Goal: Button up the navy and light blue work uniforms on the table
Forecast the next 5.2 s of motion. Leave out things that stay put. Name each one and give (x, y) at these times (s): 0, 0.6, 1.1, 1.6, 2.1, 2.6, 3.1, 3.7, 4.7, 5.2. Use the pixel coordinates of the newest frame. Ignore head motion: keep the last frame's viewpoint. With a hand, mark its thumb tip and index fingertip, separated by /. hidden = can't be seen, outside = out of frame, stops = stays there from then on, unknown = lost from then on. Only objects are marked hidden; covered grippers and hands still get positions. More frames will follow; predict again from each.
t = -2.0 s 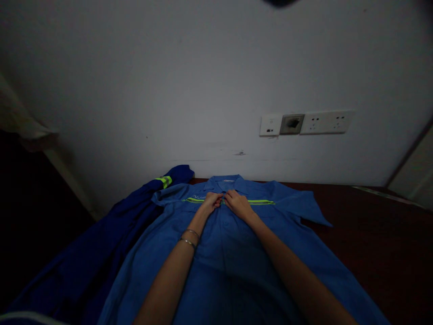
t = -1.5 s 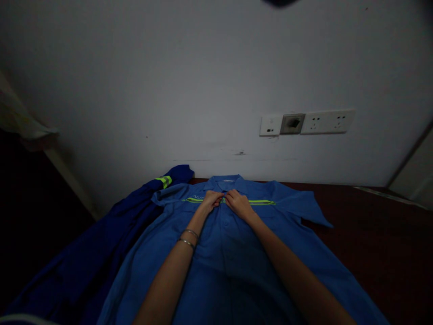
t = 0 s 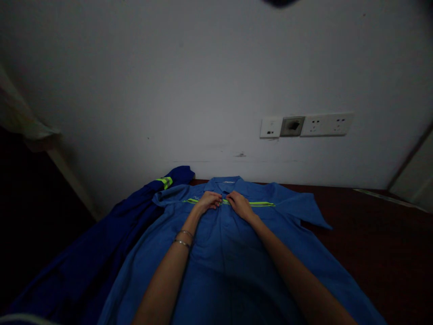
left hand: (221, 199)/(222, 198) (220, 201)/(226, 197) (218, 202)/(226, 198) (220, 199)/(225, 194) (223, 201)/(225, 201) (227, 201)/(225, 200) (226, 202)/(225, 199) (222, 196)/(222, 195) (185, 210)/(184, 212) (187, 212)/(184, 214)
right hand: (228, 199)/(227, 199) (225, 196)/(227, 198) (222, 199)/(227, 201) (223, 198)/(227, 200) (228, 199)/(230, 198) (228, 199)/(230, 198) (230, 198)/(232, 198) (237, 191)/(238, 192) (204, 210)/(203, 212) unknown

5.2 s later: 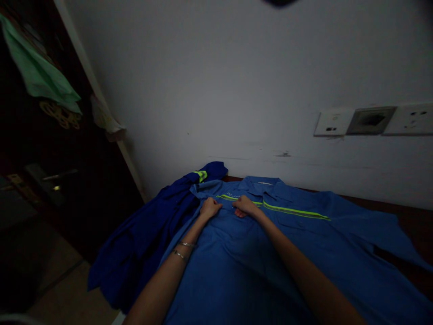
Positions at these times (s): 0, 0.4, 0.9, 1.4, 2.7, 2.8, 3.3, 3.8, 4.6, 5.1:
left hand: (221, 205)/(218, 207) (221, 204)/(218, 209) (221, 198)/(219, 203) (225, 195)/(223, 200) (229, 202)/(225, 205) (230, 201)/(226, 205) (226, 197)/(228, 199) (225, 196)/(228, 197) (224, 202)/(228, 200) (230, 205)/(232, 204)

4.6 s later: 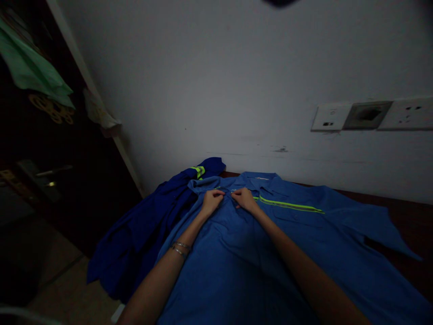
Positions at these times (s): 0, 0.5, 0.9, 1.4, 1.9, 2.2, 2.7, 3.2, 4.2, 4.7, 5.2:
left hand: (222, 197)/(225, 194) (227, 200)/(229, 199) (227, 199)/(230, 199) (228, 198)/(231, 200) (229, 199)/(231, 202) (228, 199)/(230, 203) (227, 199)/(229, 203) (232, 200)/(232, 201) (256, 205)/(256, 208) (275, 208)/(275, 213) (279, 209)/(273, 215)
right hand: (232, 195)/(231, 200) (232, 195)/(233, 199) (232, 195)/(233, 199) (232, 195)/(233, 199) (232, 195)/(233, 200) (232, 196)/(232, 200) (233, 192)/(232, 197) (239, 179)/(237, 181) (304, 217)/(303, 219) (301, 216)/(301, 221) (300, 217)/(307, 224)

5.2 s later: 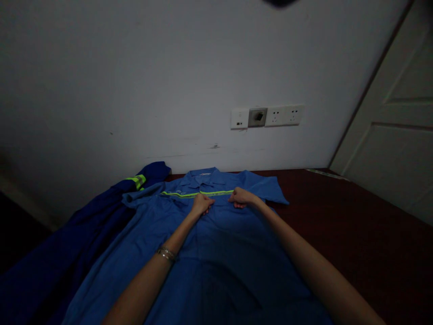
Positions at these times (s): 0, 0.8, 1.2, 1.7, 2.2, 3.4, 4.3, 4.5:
left hand: (215, 200)/(211, 206) (213, 201)/(212, 206) (213, 199)/(212, 204) (216, 189)/(214, 194) (214, 186)/(212, 193) (222, 199)/(223, 191) (221, 203)/(220, 203) (222, 203)/(222, 202)
right hand: (230, 202)/(234, 205) (230, 201)/(234, 204) (230, 199)/(231, 204) (229, 197)/(229, 199) (228, 199)/(226, 197) (228, 195)/(226, 196) (225, 201)/(231, 202) (225, 200)/(230, 201)

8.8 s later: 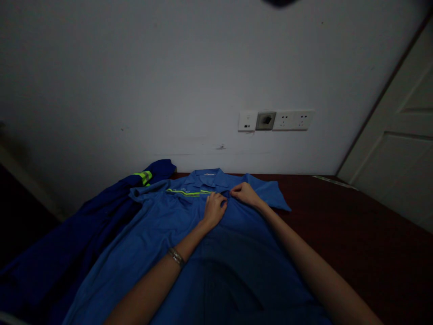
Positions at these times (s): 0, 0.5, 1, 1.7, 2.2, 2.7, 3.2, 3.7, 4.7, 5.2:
left hand: (226, 203)/(228, 202) (227, 201)/(227, 200) (227, 201)/(228, 201) (227, 200)/(228, 201) (227, 200)/(228, 202) (227, 200)/(228, 202) (228, 201)/(229, 202) (215, 200)/(217, 200) (205, 206)/(205, 210) (205, 203)/(203, 209)
right hand: (232, 193)/(231, 196) (230, 194)/(229, 196) (230, 195)/(229, 197) (231, 195)/(229, 197) (231, 195)/(229, 198) (230, 195)/(230, 197) (235, 188)/(235, 189) (241, 183)/(240, 183) (212, 208)/(210, 207) (210, 212)/(209, 209)

